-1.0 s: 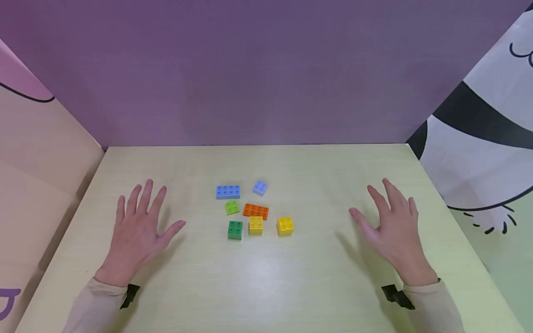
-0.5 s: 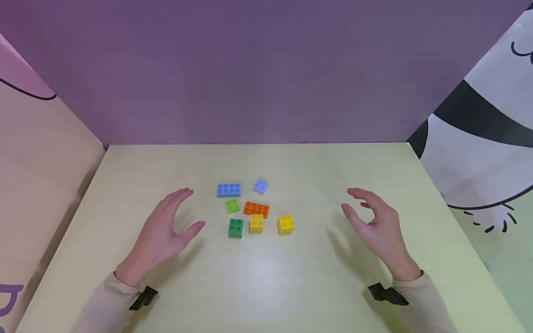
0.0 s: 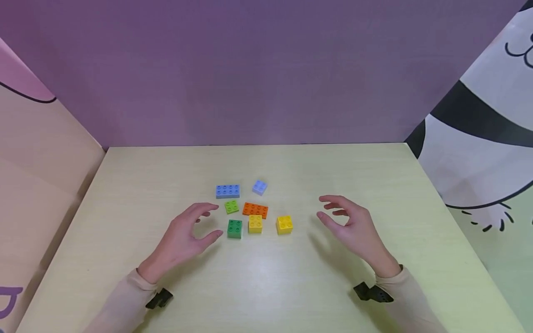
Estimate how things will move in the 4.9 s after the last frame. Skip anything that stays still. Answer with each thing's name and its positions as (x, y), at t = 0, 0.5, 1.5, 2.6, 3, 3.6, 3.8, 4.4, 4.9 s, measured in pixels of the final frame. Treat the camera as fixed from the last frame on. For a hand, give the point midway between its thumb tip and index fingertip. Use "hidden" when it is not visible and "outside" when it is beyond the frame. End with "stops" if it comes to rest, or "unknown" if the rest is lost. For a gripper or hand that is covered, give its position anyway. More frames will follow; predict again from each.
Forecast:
yellow square brick: (284, 225) (284, 225) (284, 225) (283, 223) (284, 222) (283, 218) (281, 217) (272, 216) (257, 223)
left hand: (232, 218) (240, 223) (243, 225) (245, 229) (245, 230) (246, 231) (248, 231) stops
right hand: (327, 206) (317, 209) (298, 218) (295, 222) (296, 220) (295, 216) (294, 215) (285, 215) (271, 221)

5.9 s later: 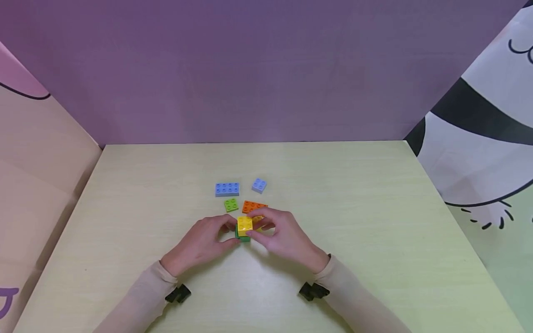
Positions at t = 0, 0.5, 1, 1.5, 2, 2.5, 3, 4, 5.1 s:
right hand: (258, 224) (256, 226) (257, 227) (256, 229) (257, 228) (257, 229) (257, 228) (256, 228) (273, 215)

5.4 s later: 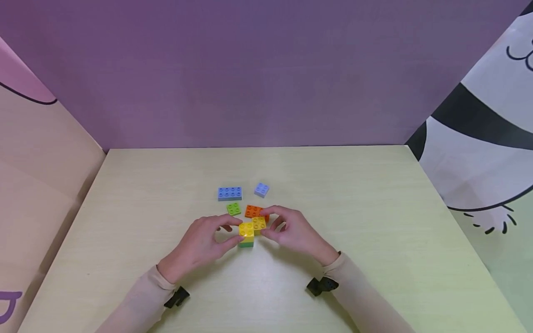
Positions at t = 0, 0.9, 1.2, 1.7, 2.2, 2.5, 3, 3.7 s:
yellow square brick: (259, 225) (259, 226) (260, 225) (261, 224) (261, 221) (261, 221) (260, 215) (251, 216)
right hand: (271, 223) (271, 224) (271, 223) (272, 221) (273, 220) (272, 218) (273, 212) (266, 214)

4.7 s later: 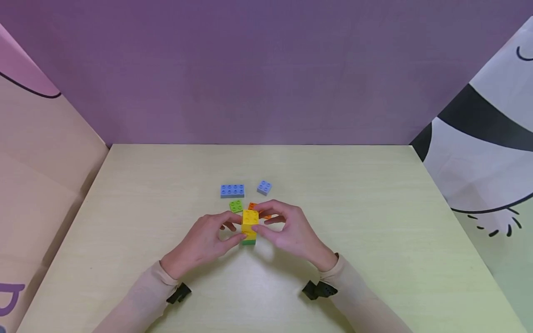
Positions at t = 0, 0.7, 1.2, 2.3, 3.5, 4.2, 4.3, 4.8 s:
dark green square brick: (248, 242) (248, 242) (248, 242) (248, 242) (258, 248) stops
yellow square brick: (249, 236) (249, 237) (249, 237) (249, 239) (259, 243) stops
yellow square brick: (251, 220) (250, 223) (249, 224) (248, 226) (260, 230) stops
left hand: (256, 228) (256, 229) (254, 232) (256, 232) (266, 231) (266, 232) (266, 233) (255, 223)
right hand: (263, 218) (262, 222) (261, 224) (262, 225) (268, 227) stops

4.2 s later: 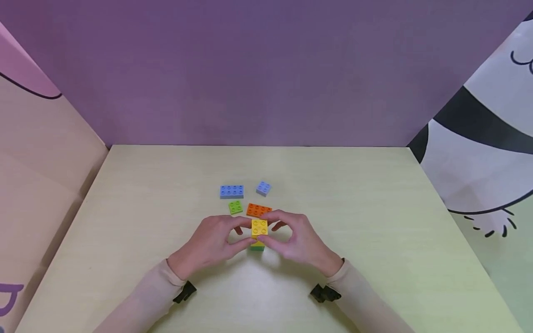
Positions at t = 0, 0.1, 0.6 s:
left hand: (265, 232) (265, 233) (254, 223)

